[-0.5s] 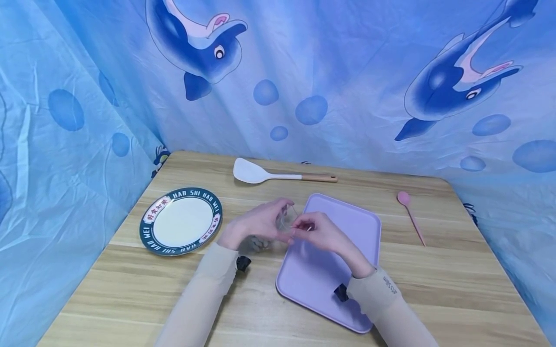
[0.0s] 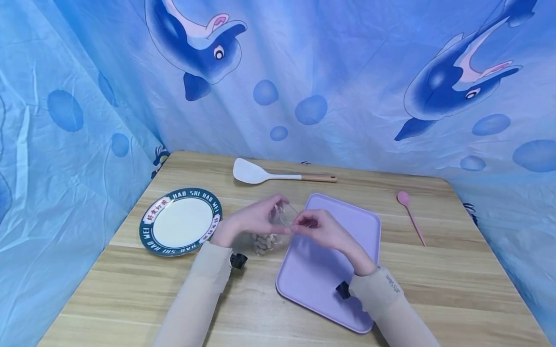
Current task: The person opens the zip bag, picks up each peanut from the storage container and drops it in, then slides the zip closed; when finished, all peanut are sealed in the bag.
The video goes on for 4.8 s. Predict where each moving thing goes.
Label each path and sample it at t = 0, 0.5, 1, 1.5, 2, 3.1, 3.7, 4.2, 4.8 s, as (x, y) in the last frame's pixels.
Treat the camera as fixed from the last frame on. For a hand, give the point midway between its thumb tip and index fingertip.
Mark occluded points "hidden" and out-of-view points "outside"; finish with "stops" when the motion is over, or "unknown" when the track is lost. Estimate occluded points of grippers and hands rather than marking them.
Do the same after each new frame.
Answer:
left hand: (285, 217) (278, 215) (275, 211) (266, 208) (266, 208) stops
right hand: (290, 230) (293, 220) (285, 211) (277, 205) (270, 209) stops

